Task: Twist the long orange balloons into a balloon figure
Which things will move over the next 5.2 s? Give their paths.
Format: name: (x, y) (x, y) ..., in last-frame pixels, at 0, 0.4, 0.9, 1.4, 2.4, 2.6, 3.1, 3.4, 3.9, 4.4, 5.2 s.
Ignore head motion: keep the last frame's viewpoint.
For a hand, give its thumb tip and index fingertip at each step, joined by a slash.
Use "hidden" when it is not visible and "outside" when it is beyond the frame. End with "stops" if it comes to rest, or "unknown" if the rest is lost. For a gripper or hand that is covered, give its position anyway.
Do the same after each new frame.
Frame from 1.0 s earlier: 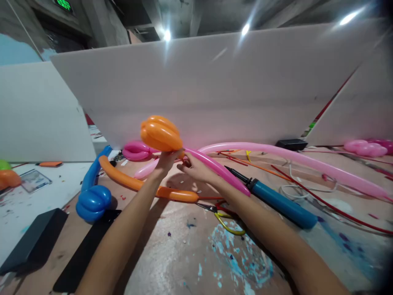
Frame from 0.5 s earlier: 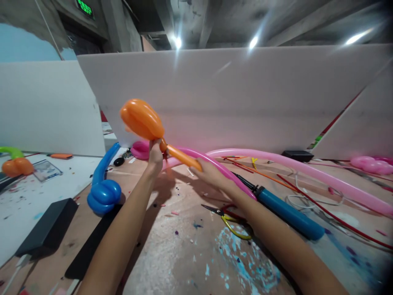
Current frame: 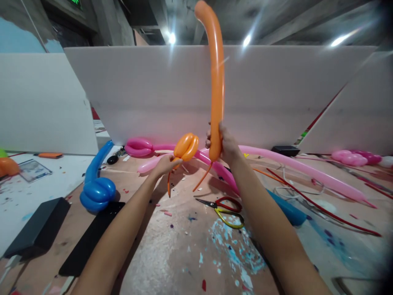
twisted orange balloon bundle: (186, 148) (204, 202) stops
long orange balloon: (217, 78) (239, 81) (256, 92) (246, 118) (217, 127) (185, 137) (160, 144) (130, 156) (126, 163) (126, 168) (131, 164)
left hand: (184, 161)/(181, 162) (179, 155)/(178, 151) (200, 159)/(196, 153) (185, 157)/(180, 155) (149, 148)/(147, 139) (124, 140)/(122, 130) (159, 141)/(153, 119) (177, 157)/(178, 142) (183, 161)/(178, 146) (191, 167)/(185, 160) (189, 169)/(185, 168)
right hand: (221, 121)/(212, 126) (215, 126)/(218, 126) (216, 122)/(210, 122) (231, 119)/(225, 122) (250, 118)/(238, 124) (261, 115)/(247, 122) (211, 132)/(208, 133) (205, 135)/(200, 131) (205, 133)/(199, 140) (206, 133)/(204, 149) (194, 146)/(198, 162)

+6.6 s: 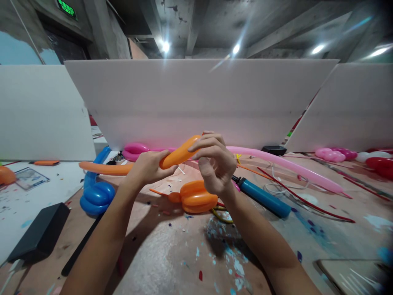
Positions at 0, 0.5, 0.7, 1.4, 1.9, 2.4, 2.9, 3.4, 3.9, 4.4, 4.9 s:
long orange balloon: (126, 170) (127, 171) (128, 171) (128, 173) (120, 137) (131, 151) (112, 187) (118, 179) (125, 174) (128, 173) (132, 169)
left hand: (175, 166)/(170, 161) (177, 167)/(174, 160) (178, 168)/(172, 164) (179, 168)/(176, 160) (175, 164)/(178, 154) (178, 168)/(182, 166) (175, 168)/(173, 177) (175, 166)/(172, 154) (178, 165)/(173, 152) (179, 167)/(174, 151) (179, 166)/(175, 150)
right hand: (200, 160)/(195, 163) (199, 166)/(200, 173) (196, 165)/(195, 172) (195, 164)/(191, 161) (188, 159)/(193, 167) unknown

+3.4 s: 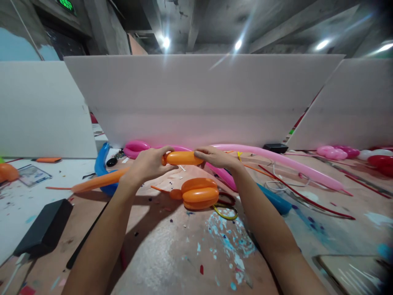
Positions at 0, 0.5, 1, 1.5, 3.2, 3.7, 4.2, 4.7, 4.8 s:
long orange balloon: (120, 176) (127, 171) (130, 170) (134, 166) stops
left hand: (177, 163)/(174, 151) (180, 162)/(174, 150) (180, 164)/(176, 148) (181, 163)/(177, 147) (178, 158)/(177, 160) (176, 158)/(175, 162) stops
right hand: (192, 154)/(192, 159) (191, 152)/(188, 148) (195, 155)/(192, 145) (193, 148)/(195, 150) (181, 150)/(184, 149) (182, 158)/(180, 155) (184, 157)/(182, 158) stops

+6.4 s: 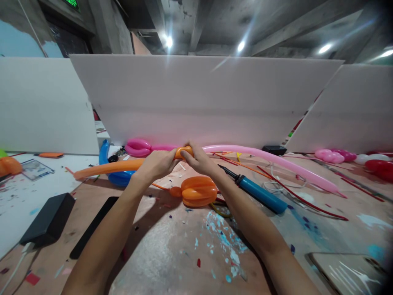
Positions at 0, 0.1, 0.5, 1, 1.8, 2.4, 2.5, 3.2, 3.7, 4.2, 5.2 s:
long orange balloon: (134, 165) (134, 165) (131, 166) (131, 167) (133, 166) (135, 154) (134, 156) (115, 180) (121, 172) (125, 167) (131, 161)
left hand: (180, 159)/(176, 154) (178, 159)/(175, 156) (178, 159)/(177, 159) (181, 160)/(181, 163) (184, 163)/(181, 162) (176, 156)/(176, 146) (176, 156)/(176, 148) (178, 160)/(173, 167) (180, 163)/(175, 150) (178, 163)/(174, 149) (178, 161)/(178, 147)
right hand: (181, 152)/(183, 151) (180, 152)/(182, 153) (177, 154)/(181, 157) (179, 153)/(184, 157) (183, 146)/(186, 157) (195, 138)/(195, 148) (194, 140)/(195, 151) (192, 154)/(194, 147) (192, 146)/(186, 144) (193, 144)/(188, 145) (191, 145)/(191, 137)

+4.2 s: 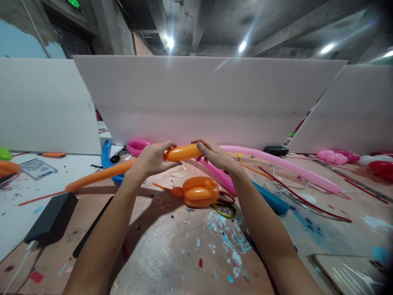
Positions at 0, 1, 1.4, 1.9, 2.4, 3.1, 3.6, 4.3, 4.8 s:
long orange balloon: (128, 166) (134, 161) (139, 154) (172, 135) (171, 112) (225, 137) (227, 131) (222, 139) (204, 127)
left hand: (180, 163)/(177, 149) (180, 161)/(180, 147) (182, 160)/(181, 148) (192, 176)/(195, 163) (191, 153)/(182, 136) (179, 163)/(184, 144) (180, 168)/(187, 159) (197, 175)/(204, 178) (194, 174)/(197, 170)
right hand: (196, 145)/(190, 145) (194, 146)/(193, 137) (190, 143)/(185, 144) (193, 147)/(185, 148) (169, 174)/(183, 132) (186, 144)/(190, 146) (184, 155)/(188, 153) (198, 168)/(191, 155) (190, 145)/(192, 149)

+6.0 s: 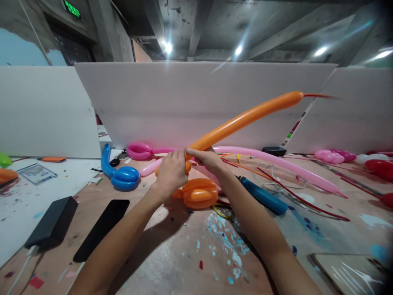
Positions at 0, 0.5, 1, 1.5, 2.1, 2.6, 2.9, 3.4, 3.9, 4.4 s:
long orange balloon: (214, 138) (210, 143) (196, 134) (199, 129) (200, 130) (194, 136) (188, 133) (175, 133) (159, 132) (163, 127)
left hand: (187, 171)/(188, 154) (184, 174)/(192, 170) (188, 173)/(192, 170) (179, 170)/(193, 155) (190, 175)/(198, 158) (178, 170)/(193, 158) (181, 169)/(195, 164) (186, 168)/(189, 157) (185, 163)/(187, 155) (181, 158)/(183, 154)
right hand: (185, 149)/(191, 152) (191, 166)/(188, 160) (193, 158)/(191, 151) (190, 148)/(189, 143) (188, 144)/(194, 142) (194, 147)/(192, 139) (189, 151)/(184, 141) (185, 157)/(180, 156) (188, 157)/(186, 158) (185, 158)/(185, 160)

